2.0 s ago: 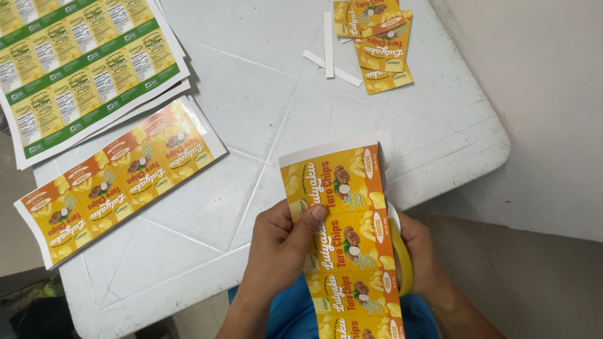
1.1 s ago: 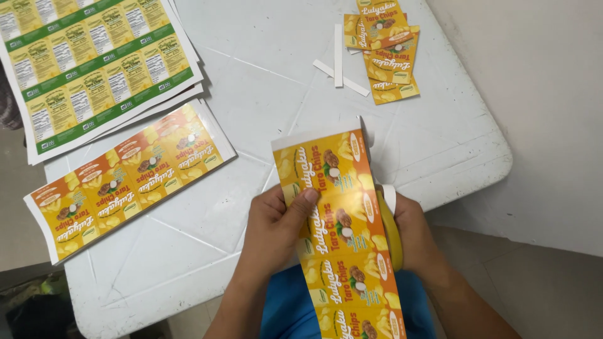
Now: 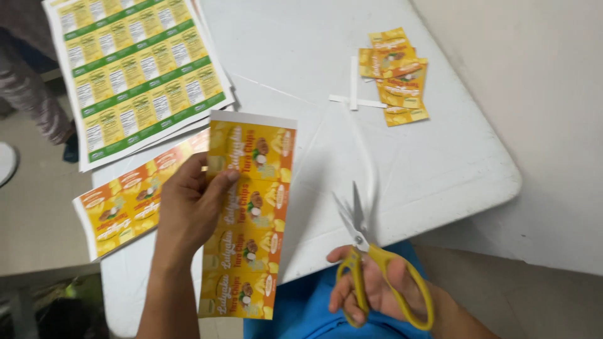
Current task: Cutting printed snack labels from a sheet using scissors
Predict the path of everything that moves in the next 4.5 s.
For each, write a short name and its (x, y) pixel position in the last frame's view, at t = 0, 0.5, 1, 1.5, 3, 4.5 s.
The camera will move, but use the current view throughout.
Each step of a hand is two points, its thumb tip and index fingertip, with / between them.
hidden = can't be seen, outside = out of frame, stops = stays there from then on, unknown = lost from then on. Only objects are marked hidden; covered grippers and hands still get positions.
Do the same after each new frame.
yellow-handled scissors: (369, 252) (358, 268) (408, 209) (464, 190) (388, 255) (390, 250)
strip of yellow taro chips labels: (249, 217) (250, 232) (291, 246) (304, 218) (244, 201) (254, 212)
left hand: (238, 171)/(236, 163) (241, 185)/(241, 174) (311, 227)/(307, 210) (309, 259)/(317, 223) (281, 206)/(277, 193) (290, 217)/(288, 205)
right hand: (395, 259)/(329, 263) (393, 293)/(328, 266) (375, 228)/(391, 202) (421, 196)/(439, 182) (393, 281)/(362, 240) (397, 274)/(363, 234)

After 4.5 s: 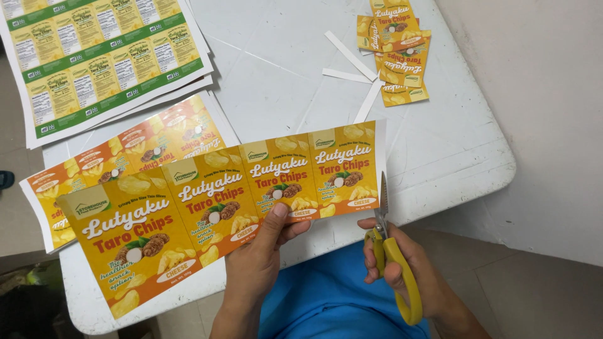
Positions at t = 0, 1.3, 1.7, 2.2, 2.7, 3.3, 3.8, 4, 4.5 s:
strip of yellow taro chips labels: (240, 200) (242, 198) (242, 199) (242, 198) (242, 197) (248, 209) (248, 208) (247, 208) (255, 218)
short white paper trimming: hidden hidden hidden hidden (379, 159) (386, 178) (385, 179) (384, 178) (392, 188)
left hand: (281, 206)/(278, 192) (281, 206)/(273, 189) (280, 207)/(273, 189) (282, 207)/(272, 188) (280, 206)/(270, 187) (285, 218)/(278, 199) (285, 217)/(277, 199) (285, 218)/(276, 198) (291, 226)/(290, 211)
right hand: (396, 270)/(358, 224) (389, 273)/(358, 228) (388, 274)/(359, 229) (374, 267)/(361, 231) (369, 266)/(360, 231) (386, 270)/(359, 235) (381, 270)/(359, 235) (371, 267)/(360, 235) (388, 267)/(364, 242)

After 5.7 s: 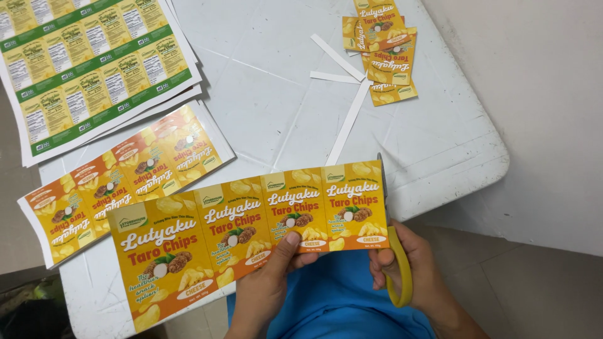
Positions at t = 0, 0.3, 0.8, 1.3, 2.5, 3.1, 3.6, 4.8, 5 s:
yellow-handled scissors: (393, 237) (382, 215) (412, 197) (369, 245) (366, 241) stops
strip of yellow taro chips labels: (259, 224) (240, 213) (270, 188) (277, 181) (279, 188) (280, 188) (279, 188) (280, 187) (282, 192)
short white paper trimming: (389, 184) (373, 102) stops
left hand: (292, 234)/(289, 219) (274, 220)/(270, 208) (282, 206)/(291, 207) (300, 196)/(321, 202) (302, 203)/(326, 203) (300, 205)/(323, 202) (300, 204)/(321, 200) (302, 205)/(325, 204) (304, 209)/(334, 217)
right hand: (382, 254)/(367, 239) (378, 239)/(365, 213) (406, 225)/(390, 225) (380, 278)/(341, 232) (376, 273)/(338, 239) (376, 273)/(336, 240) (373, 272)/(334, 232) (366, 273)/(339, 232) (372, 271)/(341, 242)

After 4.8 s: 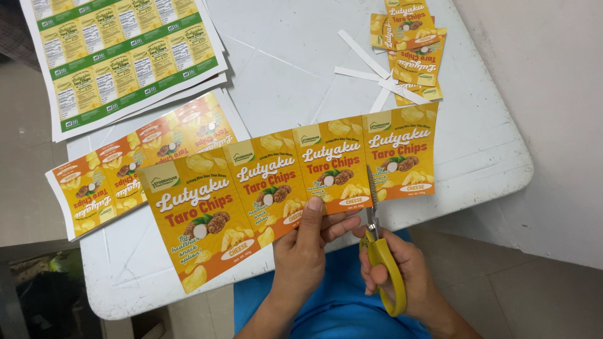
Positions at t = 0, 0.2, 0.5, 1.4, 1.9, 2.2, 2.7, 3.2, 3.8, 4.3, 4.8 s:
yellow-handled scissors: (378, 241) (380, 241) (382, 240) (386, 243) (385, 243) (384, 242) (389, 241) (387, 235) (374, 221) (407, 222) (368, 245)
strip of yellow taro chips labels: (296, 181) (298, 186) (300, 195) (300, 204) (295, 205) (290, 207) (285, 212) (282, 214) (260, 216) (272, 162) (307, 159)
single yellow taro chips label: hidden hidden hidden (410, 178) (409, 178) (407, 176) (404, 181) (394, 176) (390, 155) stops
left hand: (317, 200)/(340, 202) (319, 205)/(348, 216) (321, 212)/(351, 218) (325, 220)/(355, 225) (326, 221)/(353, 224) (326, 222)/(353, 224) (327, 225)/(356, 230) (326, 225)/(352, 229) (309, 227)/(326, 232) (288, 192)/(296, 186) (316, 188)/(335, 187)
right hand: (378, 276)/(352, 232) (385, 274)/(354, 243) (386, 272)/(363, 260) (388, 270)/(358, 243) (385, 268)/(359, 242) (382, 268)/(358, 243) (387, 262)/(364, 246) (382, 255)/(360, 242) (358, 242)/(357, 233) (406, 250)/(377, 215) (377, 276)/(343, 237)

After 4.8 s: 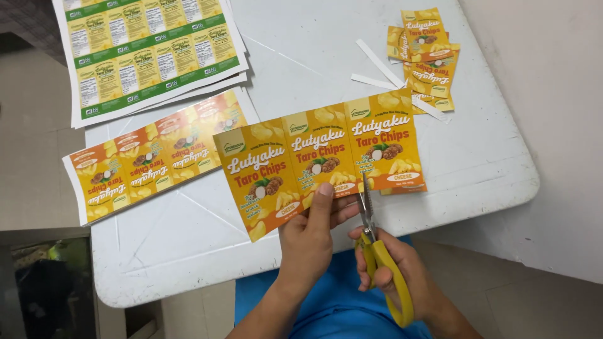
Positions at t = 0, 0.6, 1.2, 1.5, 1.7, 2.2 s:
left hand: (328, 186)/(345, 187) (334, 191)/(350, 195) stops
right hand: (384, 274)/(349, 237) (383, 266)/(346, 237) (383, 266)/(346, 238) (383, 266)/(347, 239) (381, 264)/(347, 241) (377, 263)/(347, 241)

